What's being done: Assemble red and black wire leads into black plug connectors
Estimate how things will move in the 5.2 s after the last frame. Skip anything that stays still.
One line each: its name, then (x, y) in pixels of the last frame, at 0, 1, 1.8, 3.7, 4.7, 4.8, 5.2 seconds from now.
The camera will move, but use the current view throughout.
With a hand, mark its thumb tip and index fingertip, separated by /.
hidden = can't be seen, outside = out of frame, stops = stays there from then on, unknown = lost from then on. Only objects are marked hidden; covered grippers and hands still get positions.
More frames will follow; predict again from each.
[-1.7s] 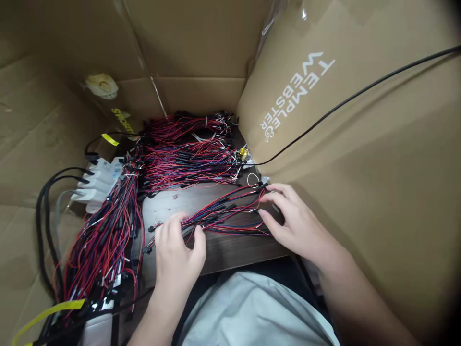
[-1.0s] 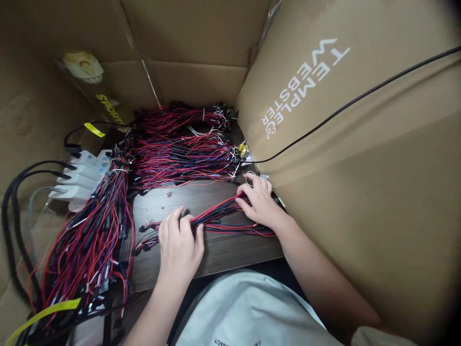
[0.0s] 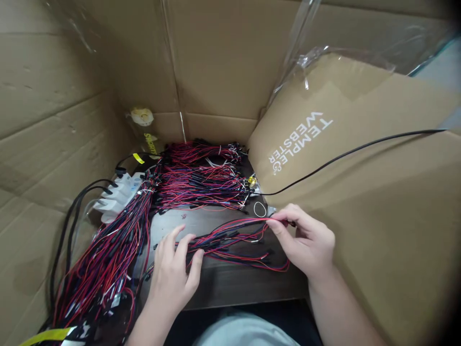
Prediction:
red, blue and black wire harness with black connectors: (234, 224) (212, 231) (225, 223) (259, 263) (249, 240) (250, 242) (246, 250)
small loose bunch of red and black wire harnesses: (220, 243) (212, 245) (217, 246) (206, 247) (214, 265) stops
left hand: (196, 249)/(194, 236) (165, 245)/(163, 239) (173, 241)/(166, 233) (165, 248)/(177, 237) (252, 246)/(261, 231) (263, 243)/(271, 237) (270, 244)/(269, 248)
right hand: (269, 218)/(272, 222) (247, 221)/(247, 224) (277, 211)/(271, 206) (330, 221)/(317, 218) (281, 239)/(270, 229) (276, 239)/(270, 230) (275, 249)/(270, 240)

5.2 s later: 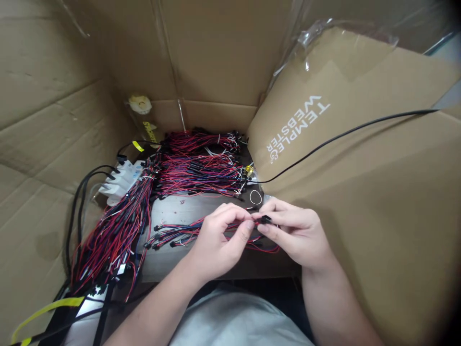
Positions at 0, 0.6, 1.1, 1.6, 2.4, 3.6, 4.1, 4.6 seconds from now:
red, blue and black wire harness with black connectors: (230, 228) (220, 231) (235, 226) (238, 228) (232, 217) (227, 197) (217, 190) (221, 191)
left hand: (253, 223)/(253, 227) (239, 232)/(236, 236) (234, 226)/(234, 231) (235, 231)/(239, 233) (228, 219)/(233, 225) (227, 198)/(234, 194) (184, 173)/(184, 161) (217, 183)/(217, 180)
right hand: (257, 227)/(250, 218) (257, 244)/(252, 243) (285, 246)/(277, 241) (252, 230)/(253, 234) (245, 220)/(237, 210) (232, 198)/(230, 206) (246, 190)/(240, 195) (240, 185)/(234, 189)

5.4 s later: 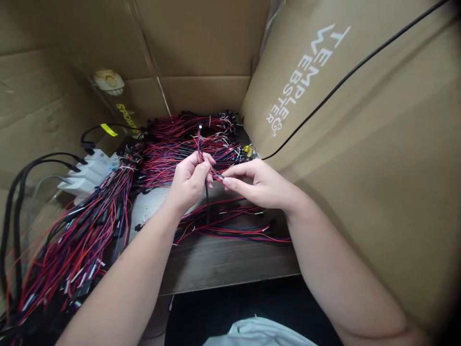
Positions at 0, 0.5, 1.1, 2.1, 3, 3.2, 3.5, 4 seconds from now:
left hand: (212, 161)/(212, 164) (213, 161)/(217, 167) (213, 162)/(217, 169) (218, 158)/(218, 167) (214, 158)/(218, 166) (214, 159)/(218, 167) (212, 158)/(209, 171) (216, 164)/(210, 177)
right hand: (221, 184)/(217, 189) (221, 173)/(214, 189) (225, 187)/(222, 193) (218, 174)/(216, 177) (215, 185)/(218, 169) (219, 182)/(219, 169) (211, 181)/(215, 169) (222, 164)/(221, 168)

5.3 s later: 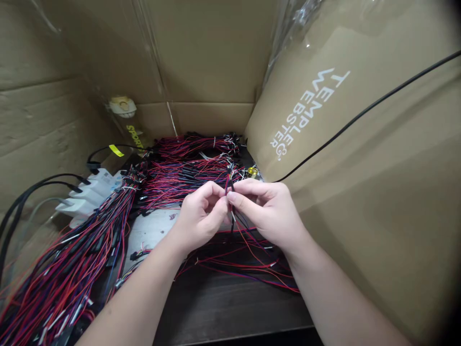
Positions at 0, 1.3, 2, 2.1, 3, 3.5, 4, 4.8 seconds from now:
red, blue and black wire harness with black connectors: (233, 210) (214, 215) (204, 219) (205, 220) (216, 216) (214, 218) (190, 214) (198, 193)
left hand: (230, 197)/(226, 202) (212, 181)/(209, 191) (209, 183)/(201, 191) (213, 191)/(210, 198) (246, 221)/(246, 218) (239, 211)/(233, 220) (209, 182)/(206, 191) (213, 198)/(218, 215)
right hand: (225, 196)/(227, 201) (215, 236)/(221, 226) (216, 205)/(226, 212) (218, 198)/(225, 204) (223, 190)/(230, 190) (218, 195)/(222, 189) (219, 233)/(224, 213) (214, 221)/(227, 198)

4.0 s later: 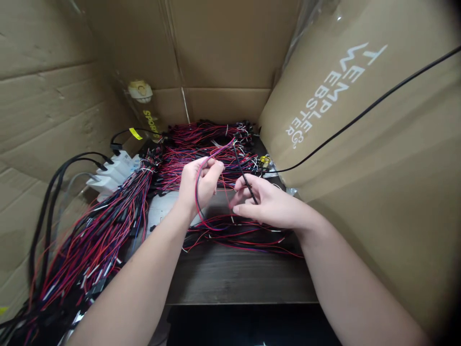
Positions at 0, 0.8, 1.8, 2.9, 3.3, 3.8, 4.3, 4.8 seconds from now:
red, blue and black wire harness with black connectors: (205, 192) (214, 171) (223, 177) (235, 182) (240, 192) (254, 214) (262, 223) (260, 230)
left hand: (224, 163)/(220, 172) (228, 176)/(231, 195) (253, 184)/(241, 184) (236, 168)/(236, 175) (227, 156)/(228, 163) (250, 172)/(249, 181) (245, 166)/(246, 175) (254, 169)/(255, 170)
right hand: (232, 211)/(237, 193) (230, 196)/(241, 178) (234, 176)/(231, 182) (232, 188)/(230, 164) (249, 179)/(251, 191) (235, 185)/(244, 184) (247, 201)/(269, 211) (237, 176)/(251, 180)

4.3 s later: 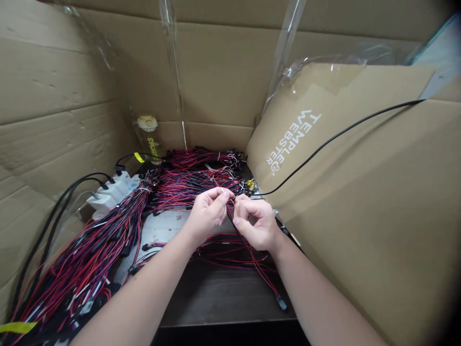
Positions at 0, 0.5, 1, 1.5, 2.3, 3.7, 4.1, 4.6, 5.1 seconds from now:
red, blue and black wire harness with black connectors: (245, 238) (244, 244) (247, 250) (243, 256) (246, 250) (245, 252) (237, 240) (228, 234) (236, 242)
left hand: (232, 190)/(233, 197) (238, 193)/(241, 193) (216, 188)/(226, 181) (215, 183)/(230, 183) (223, 190)/(240, 187) (222, 191)/(229, 196) (222, 190)/(229, 198) (223, 189)/(224, 206) (231, 192)/(231, 208)
right hand: (233, 219)/(250, 228) (225, 198)/(237, 201) (224, 201)/(223, 205) (218, 214)/(218, 219) (223, 207)/(226, 217) (231, 208)/(232, 218) (232, 207)/(232, 220) (226, 211)/(232, 226) (237, 205)/(231, 219)

